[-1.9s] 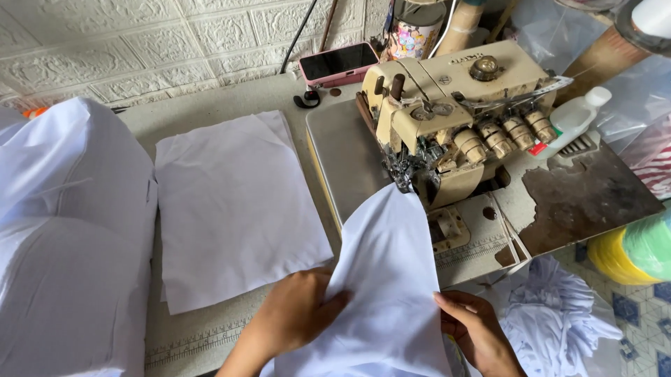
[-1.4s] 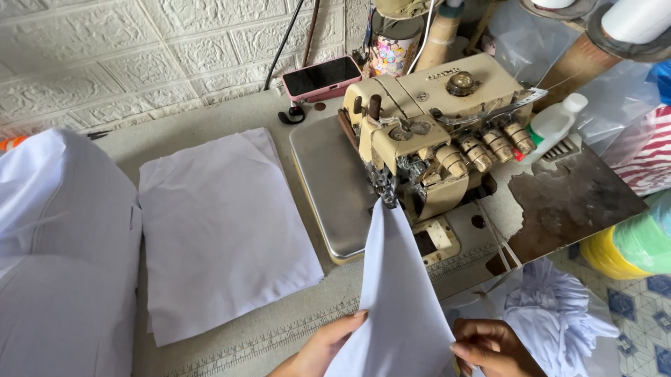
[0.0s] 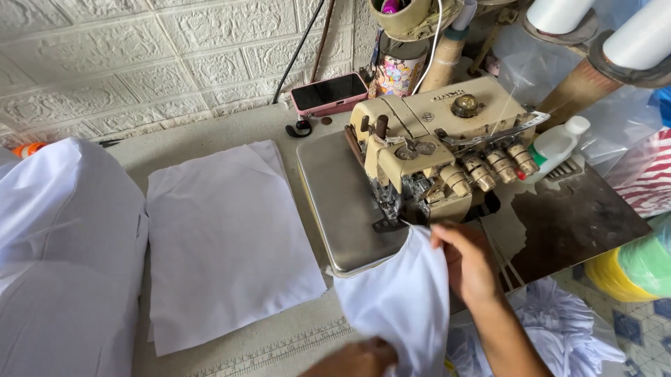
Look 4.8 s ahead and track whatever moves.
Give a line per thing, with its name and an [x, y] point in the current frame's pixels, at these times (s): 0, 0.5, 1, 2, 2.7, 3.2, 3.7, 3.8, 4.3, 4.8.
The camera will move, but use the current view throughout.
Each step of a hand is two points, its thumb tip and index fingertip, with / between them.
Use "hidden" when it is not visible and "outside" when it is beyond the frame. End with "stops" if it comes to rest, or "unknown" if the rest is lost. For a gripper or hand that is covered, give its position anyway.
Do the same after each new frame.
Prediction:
white fabric piece: [401, 298] [448, 310] [350, 365] [361, 330] [370, 314] [375, 325] [404, 326] [403, 324] [364, 274] [336, 253]
left hand: [371, 365]/[401, 340] [363, 301]/[360, 310] [330, 311]/[334, 331] [409, 286]/[394, 241] [395, 266]/[359, 218] [356, 340]/[358, 333] [372, 355]/[406, 358] outside/[383, 364] [353, 312]/[366, 287] [369, 306]/[363, 267]
right hand: [437, 232]/[434, 247] [545, 260]/[528, 263] [449, 297]/[389, 262] [409, 271]/[406, 268] [432, 345]/[429, 335] [432, 344]/[427, 343] [457, 365]/[462, 374] [454, 360]/[456, 368] [429, 263]/[425, 264] [420, 265]/[400, 248]

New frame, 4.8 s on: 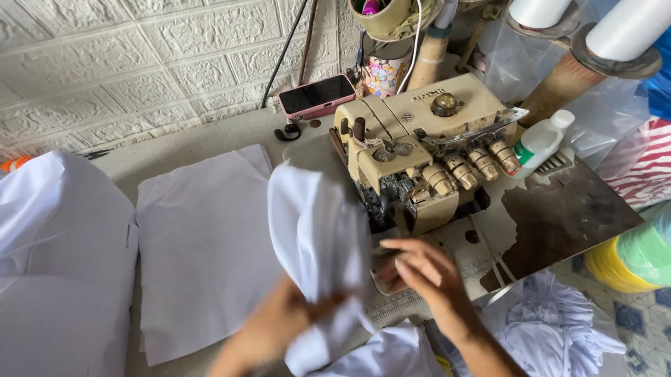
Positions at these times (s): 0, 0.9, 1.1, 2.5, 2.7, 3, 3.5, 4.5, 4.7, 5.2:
white fabric piece: [320, 257] [387, 311] [377, 296] [372, 341] outside [351, 279] [353, 288] [324, 259] [326, 259] [331, 305]
left hand: [352, 309]/[348, 270] [344, 279]/[340, 302] [329, 248]/[342, 262] [270, 320]/[280, 333] [306, 263]/[304, 270] [335, 216]/[332, 205] [371, 271]/[349, 225] [307, 237]/[312, 215] [288, 271]/[285, 257] outside
right hand: [401, 266]/[383, 249] [442, 256]/[430, 252] [393, 365]/[397, 315] [483, 353]/[477, 332] [428, 340]/[425, 346] [402, 286]/[413, 301] [395, 300]/[405, 231] [433, 271]/[426, 258] [437, 274]/[430, 262] [382, 295]/[390, 318]

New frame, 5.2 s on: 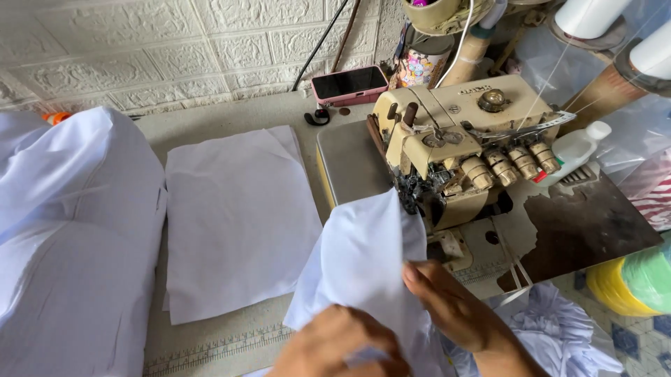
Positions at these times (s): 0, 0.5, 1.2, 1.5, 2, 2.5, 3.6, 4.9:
white fabric piece: [365, 272] [370, 275] [376, 278] [382, 281] [376, 270] [374, 265] [379, 295] hidden
left hand: [380, 374]/[368, 361] [337, 295]/[330, 300] [332, 296]/[345, 299] [339, 308]/[334, 305] [314, 314]/[342, 297] [307, 316]/[325, 287] [333, 358]/[339, 344] [315, 264]/[314, 272]

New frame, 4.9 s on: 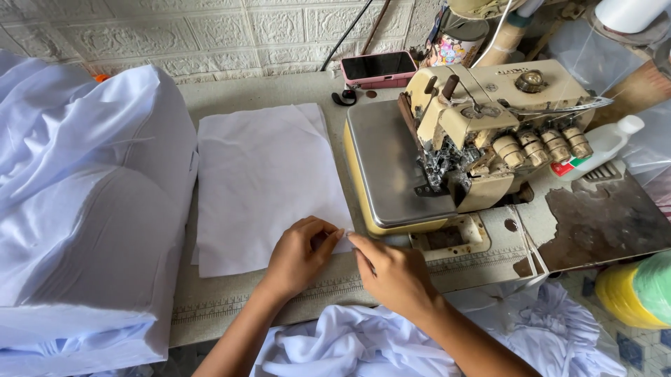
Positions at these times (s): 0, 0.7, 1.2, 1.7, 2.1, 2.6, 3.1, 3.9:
white fabric piece: [269, 188] [266, 167] [253, 100] [435, 309] [392, 263] [389, 256] [399, 265] [432, 271]
left hand: [340, 233]/[337, 241] [297, 192]/[292, 188] [177, 160]/[179, 118] [271, 313]/[282, 308] [390, 221]/[405, 191] [432, 218]/[427, 180] [411, 222]/[373, 178] [394, 297]/[404, 304]
right hand: [362, 251]/[351, 239] [314, 181]/[307, 177] [345, 69]/[341, 60] [593, 225]/[594, 209] [451, 199]/[451, 200] [459, 238]/[452, 234] [448, 296]/[445, 294] [471, 312]/[472, 316]

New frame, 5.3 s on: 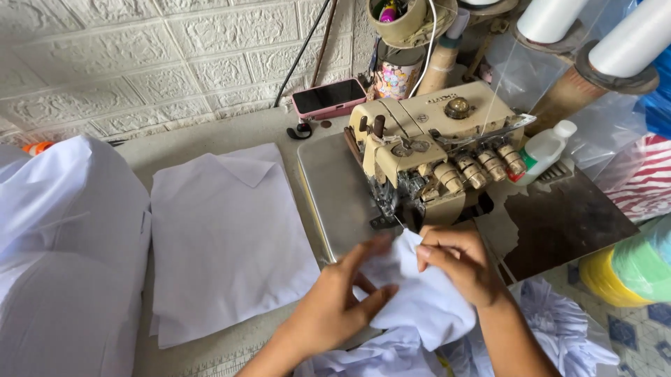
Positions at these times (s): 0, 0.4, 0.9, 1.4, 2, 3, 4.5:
white fabric piece: [417, 288] [433, 288] [319, 324] [314, 340] [324, 320] [359, 303] [345, 252]
left hand: [392, 290]/[388, 243] [360, 291]/[358, 302] [285, 245]/[284, 248] [239, 275]/[239, 282] [385, 274]/[387, 234] [380, 246]/[345, 207] [352, 296]/[359, 288]
right hand: [424, 248]/[424, 269] [471, 218]/[464, 233] [448, 336]/[457, 295] [424, 304]/[414, 297] [407, 264]/[415, 235] [424, 334]/[420, 328] [408, 233]/[405, 233]

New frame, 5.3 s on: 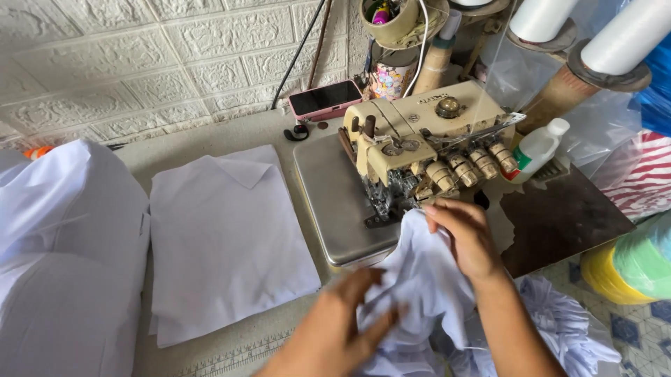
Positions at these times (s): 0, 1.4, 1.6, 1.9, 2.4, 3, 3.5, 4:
white fabric piece: [417, 283] [378, 317] [362, 358] [355, 263] [362, 269] [343, 239] [368, 281] [369, 288]
left hand: [405, 318]/[400, 283] [269, 288]/[277, 288] [279, 358]/[281, 353] [338, 197]/[334, 197] [400, 264]/[364, 203] [330, 249]/[328, 244] [354, 296]/[356, 271] [331, 300]/[338, 300]
right hand: [431, 210]/[437, 236] [481, 287]/[469, 289] [439, 362]/[437, 360] [415, 267]/[420, 257] [405, 283]/[391, 282] [428, 261]/[414, 254] [426, 304]/[406, 318] unknown

